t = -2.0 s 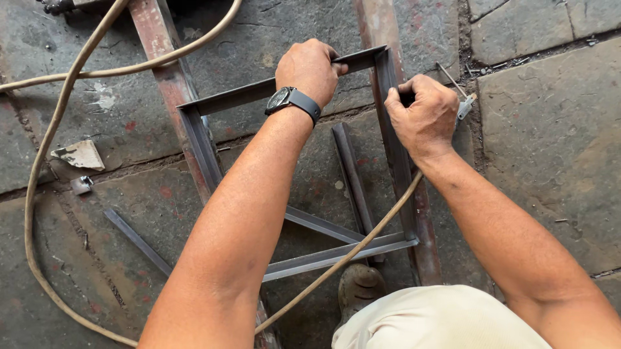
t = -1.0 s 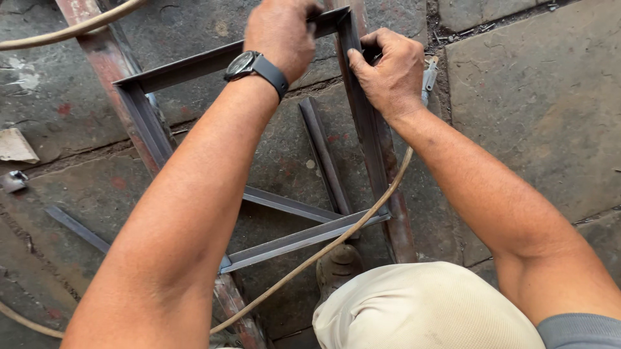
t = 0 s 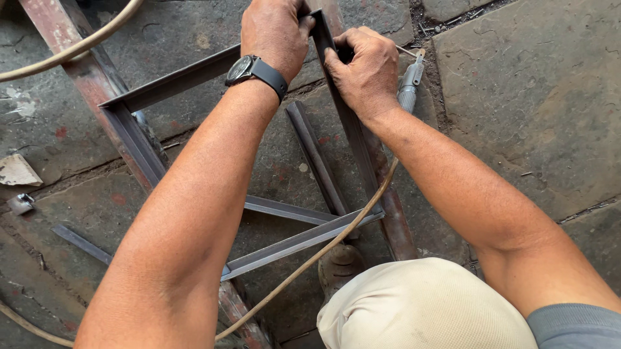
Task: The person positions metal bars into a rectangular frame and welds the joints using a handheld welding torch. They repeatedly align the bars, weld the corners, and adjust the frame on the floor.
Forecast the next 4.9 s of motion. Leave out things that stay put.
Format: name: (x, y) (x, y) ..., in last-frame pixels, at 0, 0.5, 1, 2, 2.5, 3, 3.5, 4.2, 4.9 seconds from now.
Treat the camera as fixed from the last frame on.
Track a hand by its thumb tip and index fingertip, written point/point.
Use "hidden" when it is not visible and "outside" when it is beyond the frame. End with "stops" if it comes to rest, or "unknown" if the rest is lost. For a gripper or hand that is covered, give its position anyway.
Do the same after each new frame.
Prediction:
rectangular angle-iron frame: (257, 151) (261, 154) (263, 154) (268, 158) (277, 154) (278, 148) (269, 157) stops
grey welding electrode holder with cable: (408, 89) (408, 89) (408, 89) (408, 89) (408, 89) (408, 89) (408, 89) (409, 99) (409, 117)
left hand: (315, 9)/(313, 6) (299, 21)/(313, 6) (310, 25)/(309, 13) (254, 64)/(243, 42) (288, 95)/(266, 56) (221, 181)/(222, 175) (251, 137)/(246, 125) (242, 75)/(230, 66) (249, 80)/(229, 49)
right hand: (327, 51)/(337, 45) (313, 48)/(330, 31) (314, 43)/(330, 34) (319, 42)/(336, 30) (332, 43)/(351, 26) (345, 41)/(356, 26) (363, 30)/(380, 4) (413, 70)/(409, 78) (420, 93)/(449, 46)

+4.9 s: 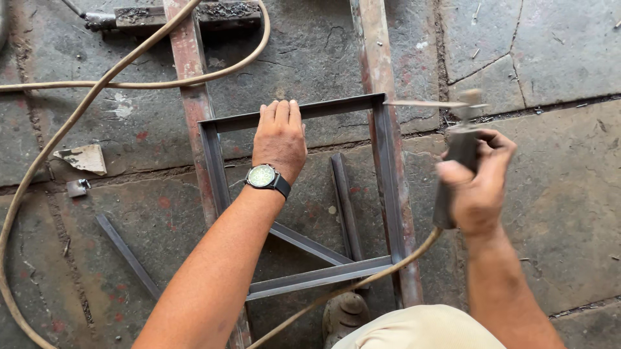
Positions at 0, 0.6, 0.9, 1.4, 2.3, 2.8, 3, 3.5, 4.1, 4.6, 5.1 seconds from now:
rectangular angle-iron frame: (306, 192) (307, 194) (306, 195) (305, 194) (305, 194) (305, 195) (305, 195) (305, 194) (306, 194) (322, 194) (325, 193)
grey welding electrode holder with cable: (456, 170) (383, 151) (382, 149) (385, 150) (384, 150) (384, 149) (384, 149) (382, 148) (382, 152) (356, 155) (274, 122)
left hand: (302, 127)/(294, 101) (303, 129)/(293, 102) (300, 129)/(292, 102) (299, 128)/(290, 101) (300, 132)/(291, 102) (303, 133)/(292, 102) (302, 132)/(292, 102) (303, 133)/(291, 101) (302, 131)/(292, 101) (259, 132)/(243, 112) (235, 129)/(213, 133)
right hand: (447, 162)/(473, 133) (380, 161)/(391, 139) (380, 159)/(390, 137) (378, 163)/(391, 137) (380, 157)/(389, 136) (379, 161)/(388, 135) (379, 160)/(387, 136) (377, 161)/(385, 133) (376, 162)/(389, 137) (369, 131)/(364, 110) (279, 96)/(286, 87)

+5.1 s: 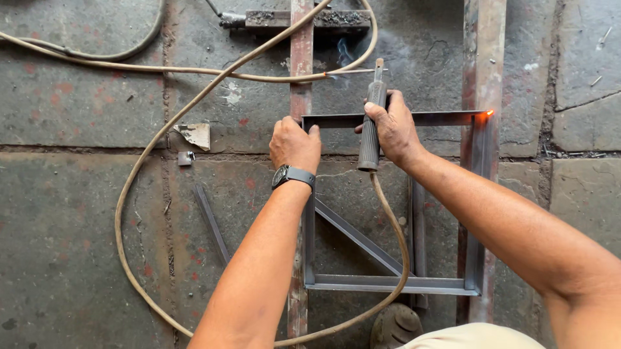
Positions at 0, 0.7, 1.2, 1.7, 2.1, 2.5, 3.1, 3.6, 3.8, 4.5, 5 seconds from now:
grey welding electrode holder with cable: (373, 124) (371, 129) (369, 132) (367, 133) (367, 133) (356, 158) (352, 157) (352, 156) (352, 156) (354, 154) (349, 156)
left hand: (316, 127)/(296, 127) (312, 126)/(294, 113) (313, 127)/(297, 119) (308, 141)/(290, 143) (308, 152)/(290, 157) (311, 153)/(293, 162) (315, 148)/(292, 156) (314, 151)/(288, 150) (314, 149)/(289, 152) (312, 154)/(290, 167) (311, 154)/(291, 166)
right hand: (368, 101)/(374, 94) (360, 109)/(367, 98) (359, 115)/(367, 95) (353, 117)/(367, 96) (354, 120)/(371, 97) (344, 154)/(361, 116) (341, 156)/(355, 120) (340, 155)/(355, 117) (340, 154)/(355, 117) (340, 153)/(362, 112) (336, 156)/(353, 115)

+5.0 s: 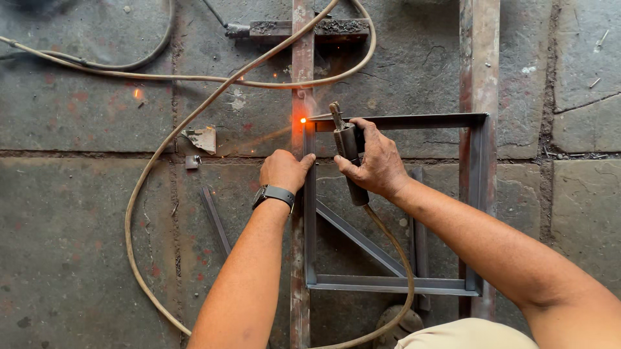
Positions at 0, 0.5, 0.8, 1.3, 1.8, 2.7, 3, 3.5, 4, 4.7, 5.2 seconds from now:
rectangular angle-iron frame: (395, 204) (394, 203) (393, 203) (386, 191) (379, 186) (381, 184) (384, 178) (394, 180) stops
grey welding electrode holder with cable: (349, 158) (350, 158) (414, 145) (583, 267) (551, 287) (563, 295) stops
left hand: (314, 157)/(295, 169) (312, 158)/(296, 162) (313, 157)/(292, 167) (311, 159)/(291, 163) (304, 197)/(290, 192) (292, 194)/(281, 192) (294, 196)/(284, 192) (302, 214)/(288, 213) (302, 231)/(293, 229) (312, 231)/(302, 221) (313, 228)/(304, 221)
right hand: (337, 158)/(353, 118) (341, 160)/(355, 128) (401, 145)/(421, 118) (594, 242)/(599, 250) (565, 244)/(594, 253) (460, 193)/(472, 187) (464, 195)/(477, 189) (451, 213)/(458, 205) (375, 273)/(358, 256) (378, 276)/(358, 260) (379, 277)/(359, 260)

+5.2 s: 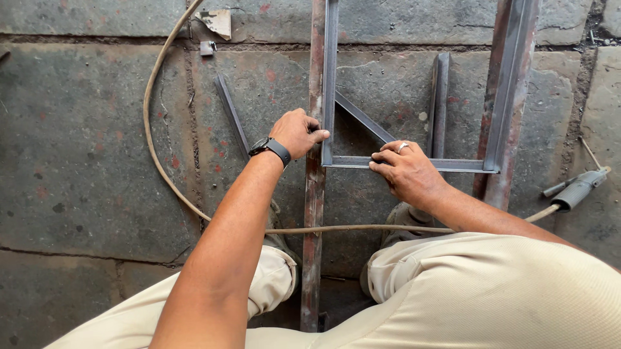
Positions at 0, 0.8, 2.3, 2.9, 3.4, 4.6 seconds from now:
left hand: (328, 135)/(319, 129) (327, 136)/(297, 127) (322, 131)/(304, 143) (325, 132)/(313, 130) (326, 135)/(299, 129) (323, 135)/(295, 131)
right hand: (391, 182)/(372, 164) (390, 178)/(372, 164) (384, 176)/(368, 163) (386, 176)/(369, 165) (386, 178)/(370, 164) (563, 169)/(558, 178)

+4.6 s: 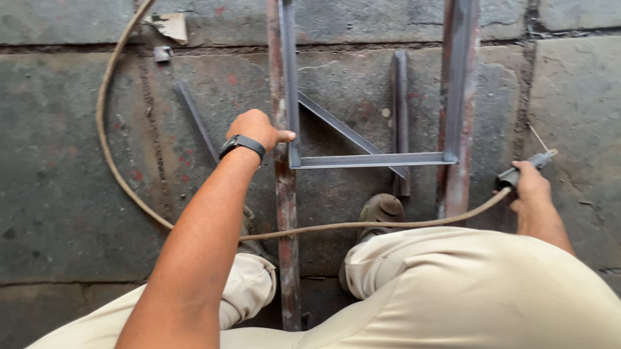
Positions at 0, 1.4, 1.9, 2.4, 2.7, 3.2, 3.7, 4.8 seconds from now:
rectangular angle-iron frame: (374, 73) (383, 71) (384, 70) (383, 72) (384, 72) (384, 71) (381, 70) (360, 76)
grey welding electrode holder with cable: (524, 171) (350, 191) (351, 188) (345, 189) (345, 189) (345, 189) (541, 112) hidden
right hand: (519, 154)/(515, 162) (362, 207)/(343, 168) (360, 204)/(344, 167) (355, 204)/(339, 166) (355, 203)/(338, 165) (357, 203)/(339, 165) (505, 130)/(544, 121) (505, 124)/(509, 121)

